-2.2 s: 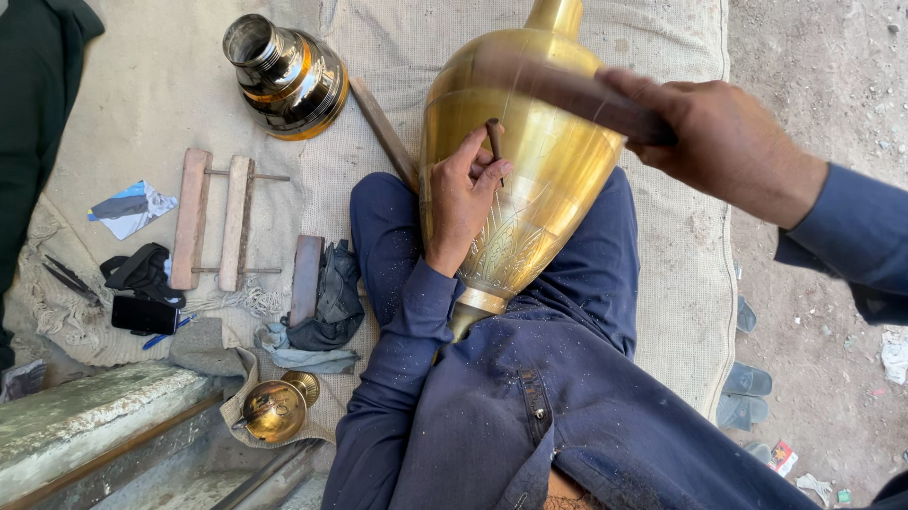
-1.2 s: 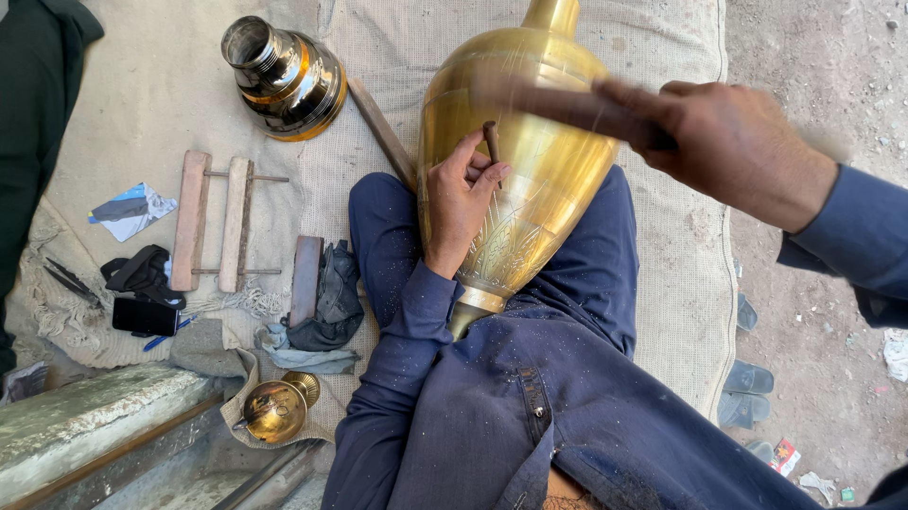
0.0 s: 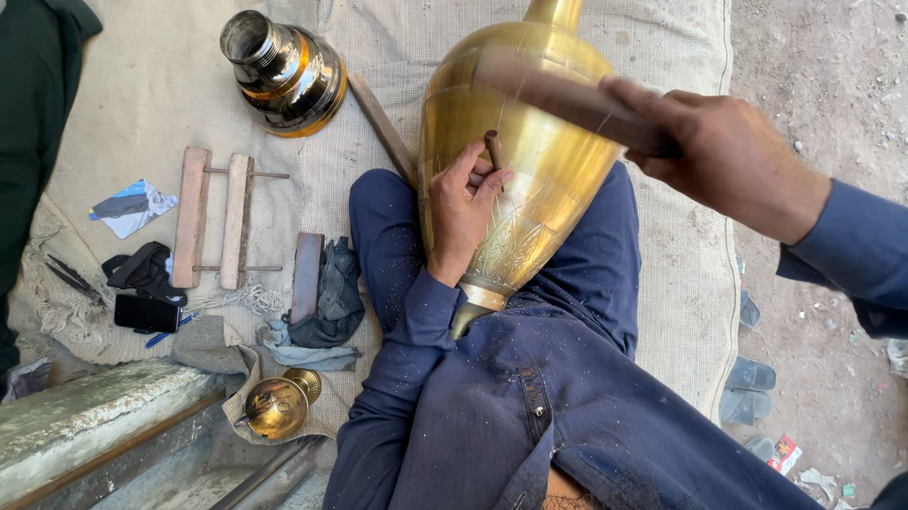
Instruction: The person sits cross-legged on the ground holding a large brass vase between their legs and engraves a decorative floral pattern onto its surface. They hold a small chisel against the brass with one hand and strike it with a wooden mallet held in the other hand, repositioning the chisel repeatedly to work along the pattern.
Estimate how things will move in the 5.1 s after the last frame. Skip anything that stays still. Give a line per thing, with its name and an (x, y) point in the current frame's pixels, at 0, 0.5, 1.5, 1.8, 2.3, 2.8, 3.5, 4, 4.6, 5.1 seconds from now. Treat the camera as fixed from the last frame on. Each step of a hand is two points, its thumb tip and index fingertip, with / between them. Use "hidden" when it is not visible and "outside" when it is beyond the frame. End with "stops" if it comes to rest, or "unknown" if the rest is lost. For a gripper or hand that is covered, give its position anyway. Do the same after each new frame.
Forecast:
small metal chisel: (495, 156) (495, 159) (494, 168) (494, 168) (494, 172) (496, 172) (498, 173) (497, 182) (499, 197) (423, 153)
dark wooden mallet stick: (636, 125) (653, 135) (657, 139) (634, 132) (674, 162) (651, 152) (662, 173) (662, 172) (663, 200) (613, 250)
left hand: (509, 171)/(496, 137) (507, 177)/(493, 143) (505, 186)/(494, 151) (507, 185)/(495, 154) (508, 187)/(497, 158) (509, 188)/(499, 157) (509, 190)/(498, 158) (512, 193)/(496, 161) (515, 201)/(504, 189) (443, 160)/(429, 138)
right hand: (634, 167)/(602, 99) (627, 176)/(604, 98) (634, 178)/(613, 97) (639, 180)/(617, 103) (630, 190)/(604, 121) (626, 197)/(603, 109) (631, 219)/(604, 131) (624, 217)/(604, 132) (616, 239)/(602, 161) (583, 281)/(632, 225)

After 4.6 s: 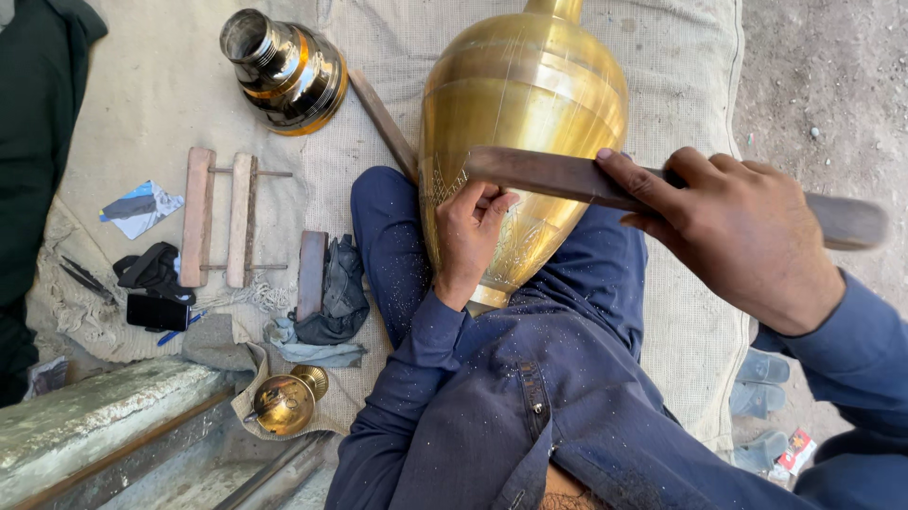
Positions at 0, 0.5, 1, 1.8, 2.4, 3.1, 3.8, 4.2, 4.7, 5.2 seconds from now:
small metal chisel: (501, 193) (423, 149) (543, 170) (540, 173) (534, 169) (538, 177) (536, 175) (534, 177) (530, 180) (526, 180)
dark wooden mallet stick: (667, 194) (619, 245) (615, 249) (656, 235) (691, 233) (652, 224) (649, 225) (648, 226) (636, 232) (649, 224)
left hand: (517, 196)/(506, 184) (444, 156)/(429, 134) (534, 190)/(558, 150) (532, 194)/(559, 155) (530, 191)/(544, 155) (531, 195)/(554, 156) (531, 198)/(555, 156) (526, 200)/(551, 159) (524, 201)/(546, 162) (519, 200)/(539, 162)
right hand: (619, 235)/(604, 155) (588, 277)/(638, 219) (598, 282)/(635, 224) (610, 276)/(665, 218) (631, 264)/(673, 227) (618, 264)/(662, 209) (616, 272)/(658, 215) (614, 276)/(661, 213) (612, 278)/(649, 215) (615, 268)/(663, 204)

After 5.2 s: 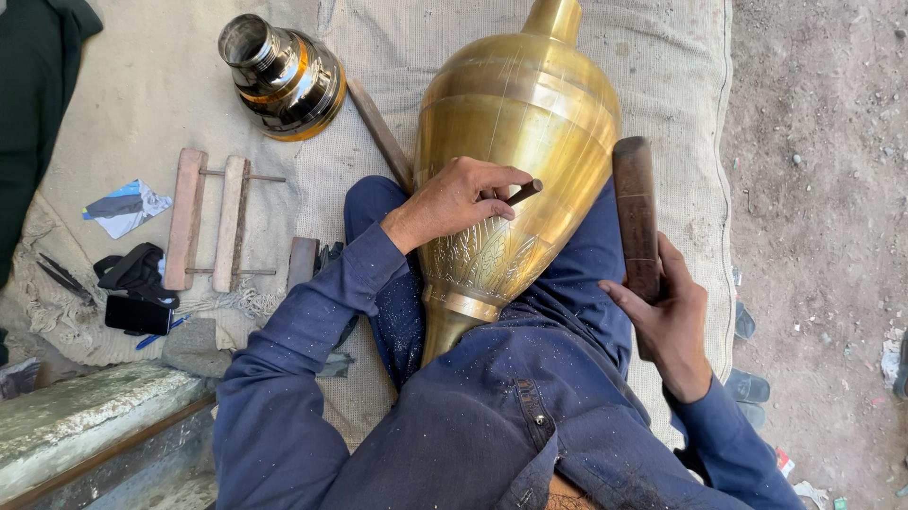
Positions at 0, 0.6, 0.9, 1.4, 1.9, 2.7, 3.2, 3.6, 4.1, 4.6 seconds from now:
small metal chisel: (521, 195) (519, 195) (515, 199) (513, 199) (509, 200) (529, 189) (539, 191) (537, 192) stops
dark wooden mallet stick: (640, 244) (633, 244) (618, 254) (621, 250) (623, 246) (600, 257) (626, 241) (639, 241) (631, 248) (647, 237)
right hand: (606, 286)/(653, 224) (605, 285)/(643, 226) (595, 301)/(624, 235) (599, 293)/(638, 228) (596, 291)/(640, 225) (596, 294)/(621, 239) (612, 281)/(641, 222) (626, 282)/(658, 225) (618, 283)/(649, 227) (625, 277)/(676, 217)

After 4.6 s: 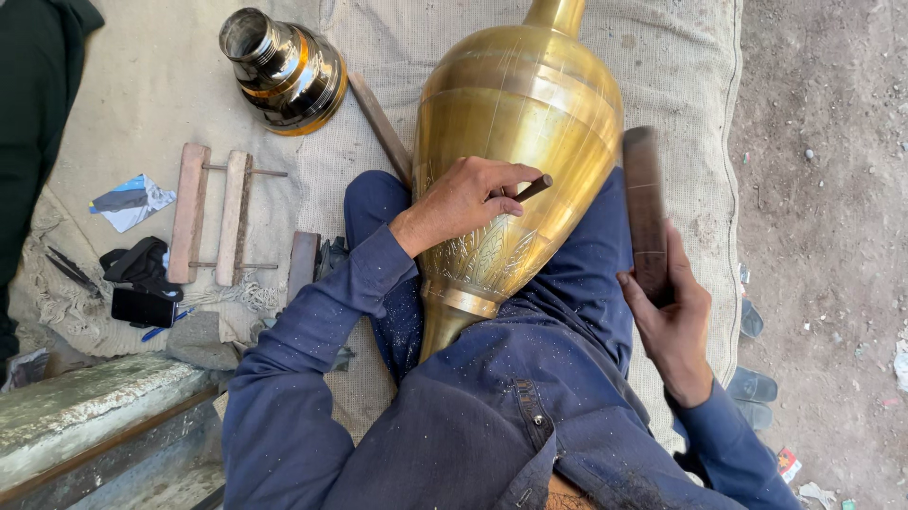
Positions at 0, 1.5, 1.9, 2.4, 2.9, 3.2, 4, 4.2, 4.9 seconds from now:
small metal chisel: (531, 191) (520, 197) (518, 200) (516, 202) (513, 205) (511, 205) (509, 153) (529, 162) (537, 165)
dark wooden mallet stick: (647, 234) (639, 238) (634, 244) (629, 248) (620, 258) (632, 249) (608, 251) (612, 244) (659, 205)
left hand: (520, 212)/(541, 172) (511, 218)/(530, 179) (510, 219)/(529, 181) (509, 223)/(526, 185) (507, 225)/(523, 188) (505, 225)/(520, 187) (513, 179)/(517, 138) (526, 183)/(540, 143) (529, 186)/(550, 147)
right hand: (624, 274)/(677, 214) (622, 275)/(672, 214) (617, 285)/(662, 219) (615, 291)/(646, 231) (613, 293)/(632, 235) (614, 289)/(660, 226) (591, 289)/(631, 221) (599, 277)/(644, 215) (623, 242)/(663, 187)

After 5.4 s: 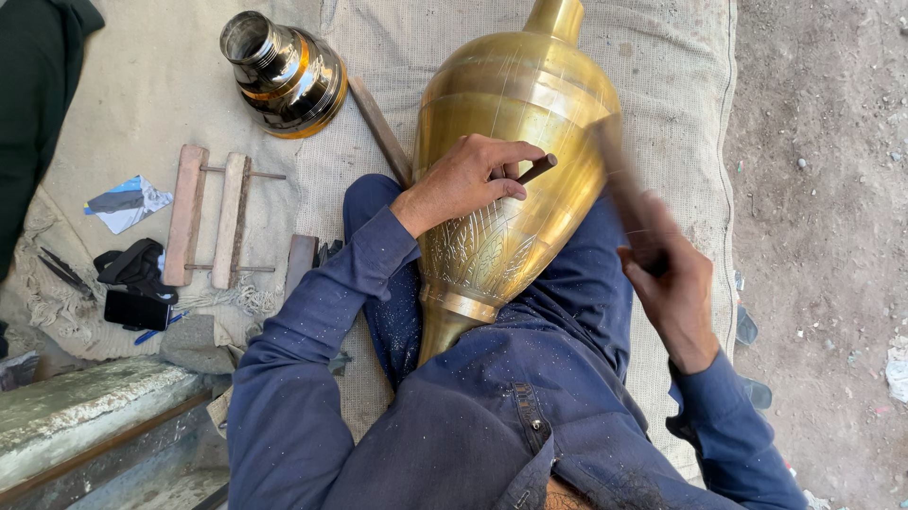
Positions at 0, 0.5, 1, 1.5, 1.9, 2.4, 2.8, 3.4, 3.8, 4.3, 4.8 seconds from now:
small metal chisel: (533, 171) (531, 173) (527, 180) (523, 182) (515, 183) (520, 187) (523, 189) (520, 188) (519, 187) stops
dark wooden mallet stick: (638, 215) (633, 222) (649, 228) (659, 226) (638, 238) (630, 234) (641, 235) (627, 233) (623, 235) (640, 229) (613, 245)
left hand: (526, 194)/(548, 155) (522, 198)/(542, 158) (516, 198)/(540, 161) (515, 202)/(537, 165) (512, 204)/(525, 170) (516, 206)/(535, 169) (514, 208)/(535, 172) (512, 207)/(531, 170) (508, 209)/(527, 171) stops
right hand: (619, 258)/(651, 196) (615, 262)/(652, 203) (614, 263)/(675, 199) (602, 274)/(657, 210) (605, 272)/(652, 212) (603, 276)/(647, 216) (600, 275)/(651, 217) (601, 276)/(642, 220) (600, 280)/(641, 220) (602, 274)/(650, 205) (599, 293)/(624, 223)

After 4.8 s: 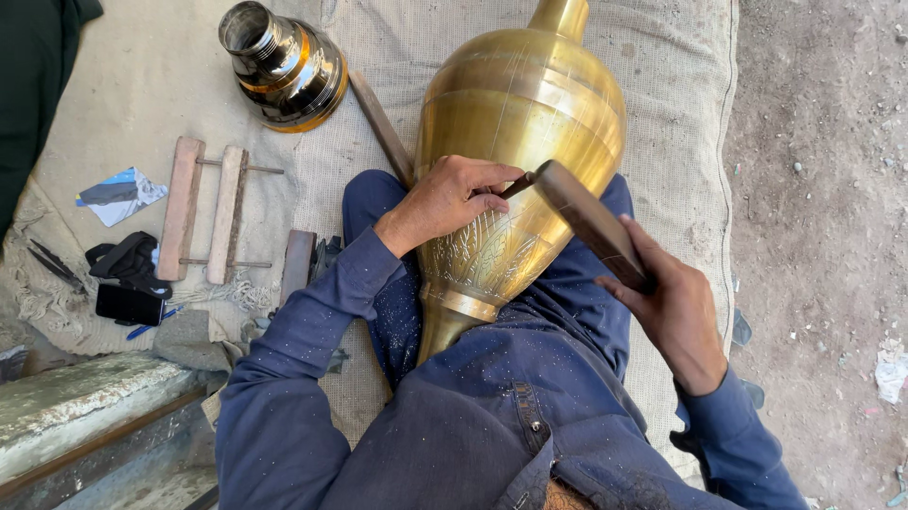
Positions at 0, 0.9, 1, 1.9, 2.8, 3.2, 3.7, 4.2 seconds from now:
small metal chisel: (515, 188) (507, 193) (484, 168) (453, 214) (511, 216) (517, 228) (499, 213) (452, 204)
dark wooden mallet stick: (614, 245) (619, 243) (629, 235) (577, 189) (624, 254) (614, 277) (634, 240) (645, 199)
left hand: (507, 208)/(525, 170) (502, 210)/(514, 173) (490, 190)/(491, 154) (476, 218)/(449, 201) (504, 236)/(519, 196) (504, 240)/(535, 213) (501, 233)/(505, 193) (473, 209)/(449, 187)
right hand: (600, 294)/(626, 224) (602, 286)/(638, 216) (603, 282)/(651, 205) (560, 215)/(521, 153) (620, 294)/(626, 221) (602, 299)/(627, 253) (617, 277)/(647, 201) (608, 209)/(586, 155)

